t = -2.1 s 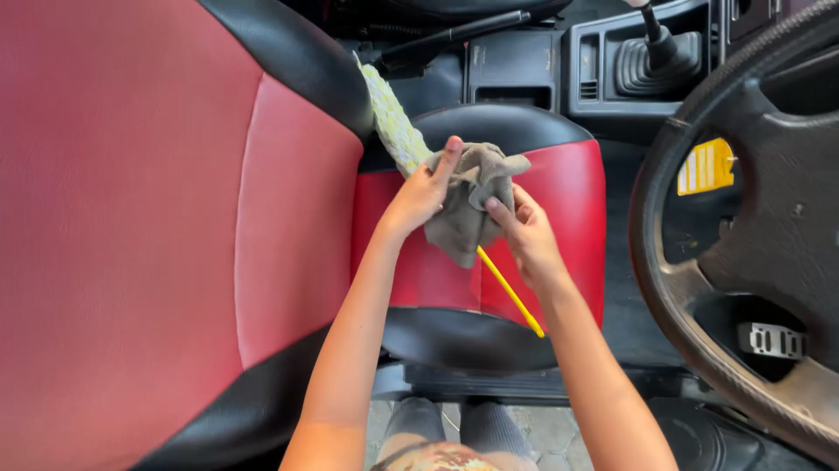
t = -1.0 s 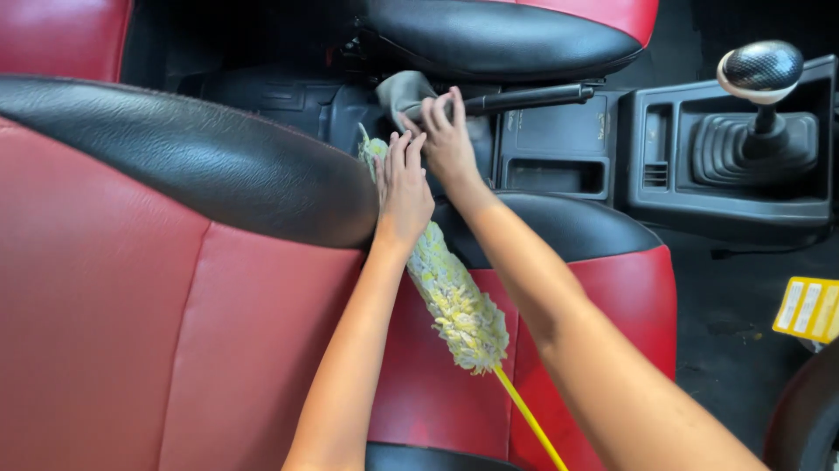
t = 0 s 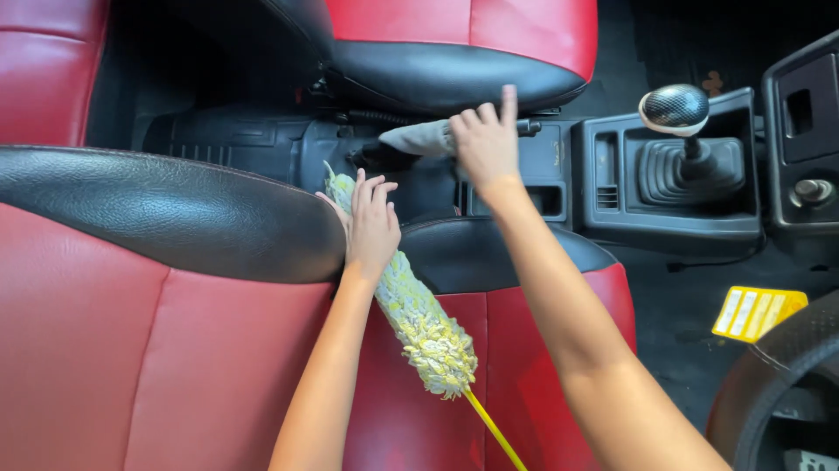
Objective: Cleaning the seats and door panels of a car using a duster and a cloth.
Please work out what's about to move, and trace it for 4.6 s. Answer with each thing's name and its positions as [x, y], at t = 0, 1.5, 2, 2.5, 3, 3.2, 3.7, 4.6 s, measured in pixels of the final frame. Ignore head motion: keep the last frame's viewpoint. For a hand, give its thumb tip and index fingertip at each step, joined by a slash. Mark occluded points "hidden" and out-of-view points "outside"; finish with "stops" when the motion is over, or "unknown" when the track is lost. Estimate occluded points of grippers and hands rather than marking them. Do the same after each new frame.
gray cloth: [426, 136] [314, 445] outside outside outside outside outside outside
fluffy duster with yellow handle: [439, 353] [529, 317] [567, 380] [579, 360] [580, 364] [508, 377] [513, 358] [532, 458]
left hand: [390, 207]/[394, 187] [336, 470]/[315, 427] outside outside outside outside outside outside
right hand: [458, 142]/[455, 126] outside/[583, 455] outside outside outside outside outside outside

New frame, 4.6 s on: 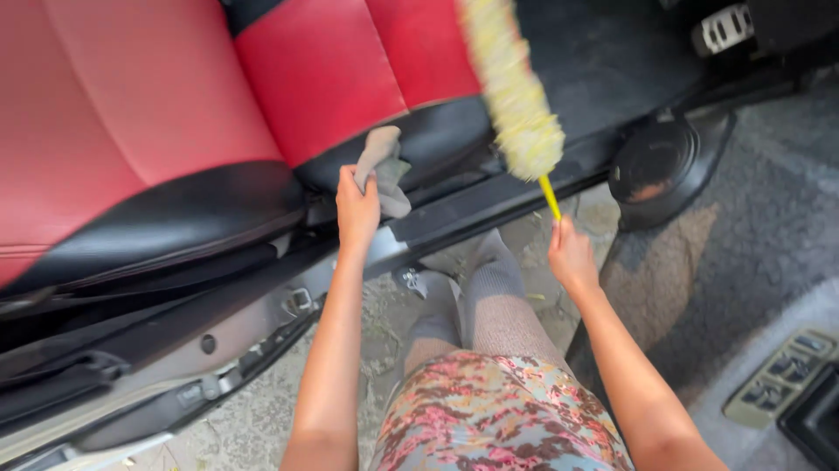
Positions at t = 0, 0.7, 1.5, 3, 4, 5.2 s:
gray cloth: [381, 167] [415, 202] [402, 174] [393, 186] [408, 194] [440, 204]
fluffy duster with yellow handle: [523, 124] [526, 199] [550, 224] [484, 263] [523, 253] [641, 231]
left hand: [370, 170]/[363, 173] [404, 214]/[402, 205] [387, 192]/[388, 173] [379, 206]/[381, 192] [392, 206]/[394, 194] [424, 210]/[427, 199]
right hand: [548, 224]/[554, 227] [531, 270]/[529, 278] [553, 295]/[554, 301] [518, 334]/[520, 340] [539, 318]/[540, 323] [616, 302]/[619, 303]

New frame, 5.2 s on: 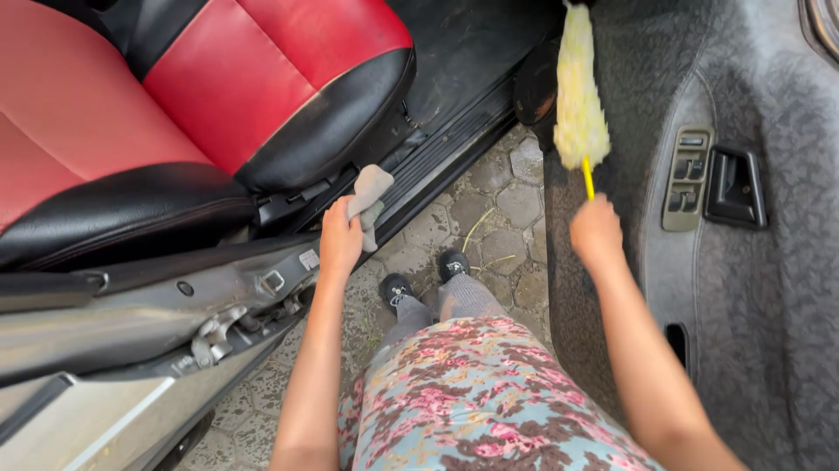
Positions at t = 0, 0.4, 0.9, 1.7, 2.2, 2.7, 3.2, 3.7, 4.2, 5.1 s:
gray cloth: [370, 198] [386, 179] [393, 174] [394, 175] [397, 182] [407, 183] [446, 181] [474, 197] [469, 202] [455, 200]
fluffy duster with yellow handle: [581, 128] [562, 73] [535, 161] [582, 90] [525, 282] [517, 271] [565, 212] [541, 192] [519, 176] [528, 187]
left hand: [356, 210]/[356, 198] [370, 194]/[370, 177] [379, 182]/[381, 169] [377, 181]/[380, 165] [383, 184]/[386, 174] [392, 186]/[397, 173] [432, 184]/[434, 166] [461, 197]/[463, 175] [457, 198]/[463, 181] [443, 196]/[448, 176]
right hand: [588, 208]/[593, 207] [574, 159]/[582, 155] [588, 183]/[581, 171] [649, 181]/[637, 143] [566, 324]/[563, 306] [554, 328]/[550, 299] [583, 338]/[589, 294] [520, 294]/[541, 266] [504, 285]/[520, 255] [513, 309]/[533, 272]

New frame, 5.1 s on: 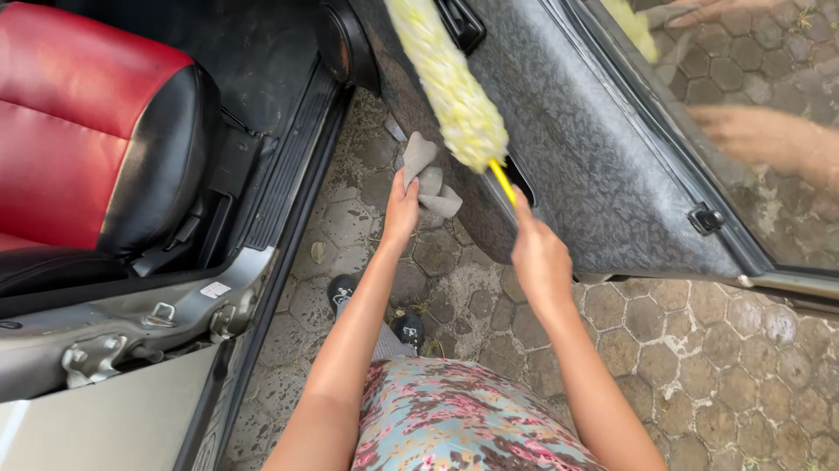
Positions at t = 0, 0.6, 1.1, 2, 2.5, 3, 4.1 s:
gray cloth: [427, 177] [411, 160] [402, 119] [397, 131] [404, 144] [408, 148] [386, 169]
fluffy duster with yellow handle: [469, 123] [473, 35] outside [549, 26] [612, 150] [516, 176] [407, 80]
left hand: [415, 179]/[410, 162] [399, 164]/[396, 146] [391, 126]/[386, 108] [387, 137]/[386, 117] [391, 150]/[391, 132] [397, 155]/[393, 135] [376, 179]/[368, 161]
right hand: [525, 228]/[520, 187] [552, 125]/[538, 92] [542, 24]/outside [657, 98]/[640, 64] [665, 276]/[669, 239] [564, 272]/[563, 242] [452, 164]/[450, 141]

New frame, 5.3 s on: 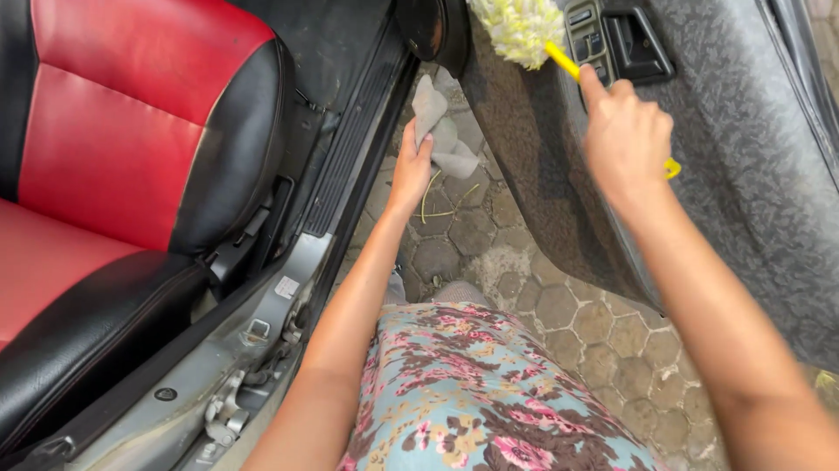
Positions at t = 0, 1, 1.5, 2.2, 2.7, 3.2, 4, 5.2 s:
gray cloth: [439, 128] [442, 134] [451, 132] [456, 170] [425, 201] [330, 226] [182, 237] [150, 187]
fluffy duster with yellow handle: [524, 29] [576, 188] [594, 230] [606, 198] [572, 176] [477, 178] [160, 142] [175, 109]
left hand: [428, 134]/[423, 112] [432, 138]/[427, 117] [440, 138]/[434, 118] [444, 176]/[439, 156] [413, 209]/[404, 189] [319, 238]/[312, 220] [192, 245]/[173, 248] [189, 201]/[159, 191]
right hand: [607, 111]/[590, 70] [624, 164]/[624, 161] [683, 240]/[675, 242] [662, 318]/[662, 283] [610, 287]/[612, 258] [522, 291]/[525, 261] [263, 160]/[255, 147] [260, 46]/[240, 41]

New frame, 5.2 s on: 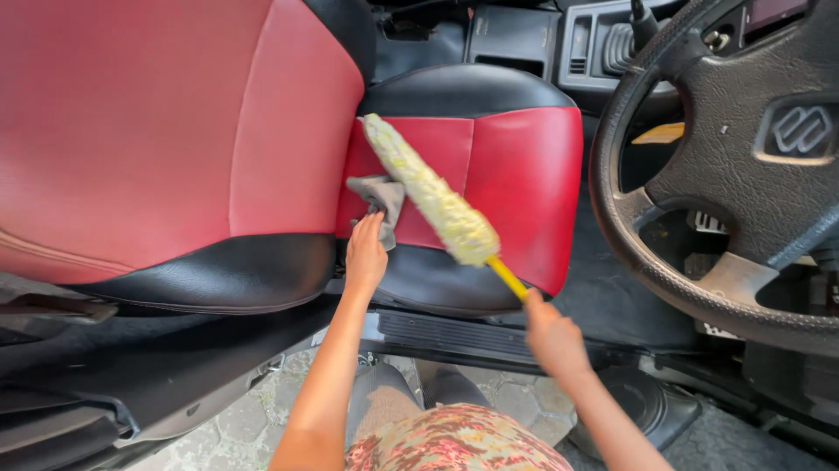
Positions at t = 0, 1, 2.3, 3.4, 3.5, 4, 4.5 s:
gray cloth: [380, 203] [415, 172] [423, 216] [246, 95] [245, 101] [283, 188] [307, 228]
fluffy duster with yellow handle: [460, 228] [469, 184] [446, 184] [551, 169] [547, 176] [528, 219] [437, 280]
left hand: [375, 240]/[379, 212] [434, 212]/[424, 182] [418, 237]/[433, 211] [251, 145]/[244, 99] [247, 148]/[244, 94] [284, 221]/[276, 186] [321, 273]/[314, 238]
right hand: [535, 319]/[534, 296] [514, 273]/[518, 271] [500, 266]/[505, 264] [558, 268]/[565, 269] [544, 274]/[551, 276] [573, 315]/[579, 312] [517, 348]/[520, 340]

